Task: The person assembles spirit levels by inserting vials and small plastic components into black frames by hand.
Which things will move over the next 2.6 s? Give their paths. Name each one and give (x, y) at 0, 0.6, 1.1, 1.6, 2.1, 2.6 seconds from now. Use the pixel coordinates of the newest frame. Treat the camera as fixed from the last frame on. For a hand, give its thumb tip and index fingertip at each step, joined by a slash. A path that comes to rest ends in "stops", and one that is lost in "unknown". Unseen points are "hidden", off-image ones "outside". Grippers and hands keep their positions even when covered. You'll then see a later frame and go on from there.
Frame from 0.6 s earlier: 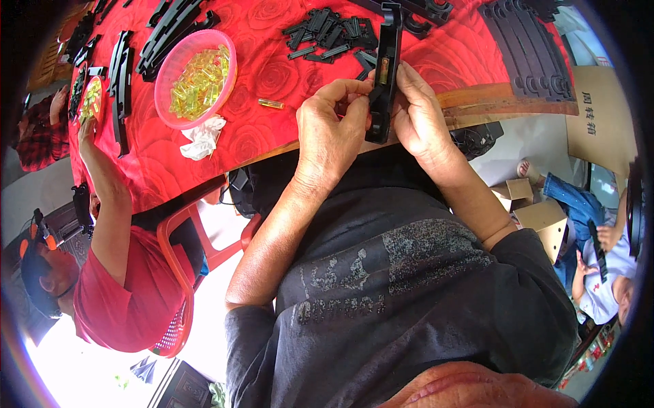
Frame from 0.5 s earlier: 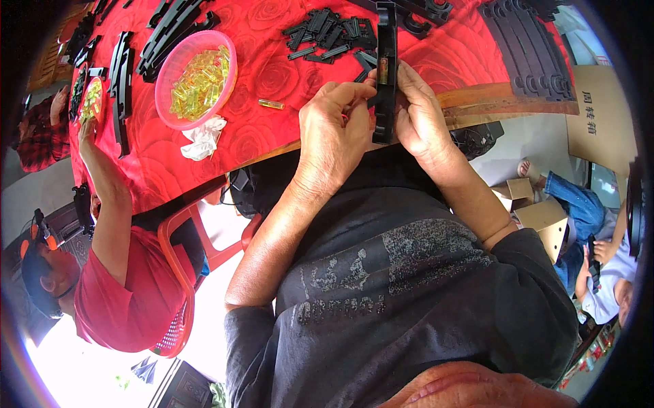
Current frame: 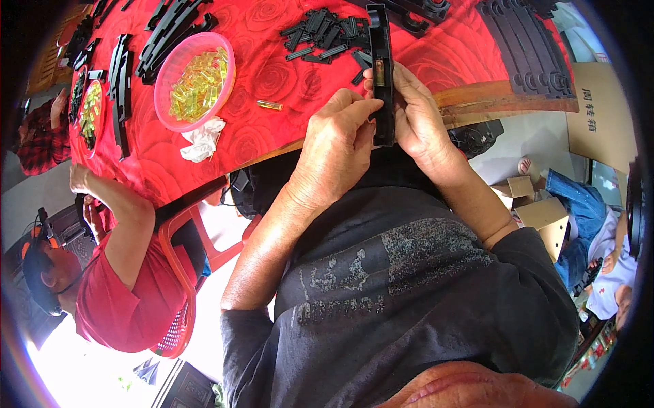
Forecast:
black spirit level frame with vial: (382, 75) (378, 79) (375, 82) (377, 81) (371, 86) (370, 89)
small black plastic cover piece: (373, 114) (373, 94) (373, 77) (375, 71) hidden hidden
left hand: (370, 122)/(376, 107) (364, 96)/(370, 82) (372, 101)/(371, 97) (372, 98)/(375, 84) (367, 102)/(360, 63) (363, 100)/(355, 62)
right hand: (398, 68)/(377, 65) (393, 71)/(374, 67) (391, 75)/(373, 72) (392, 73)/(373, 69) (380, 76)/(361, 73) (378, 77)/(359, 75)

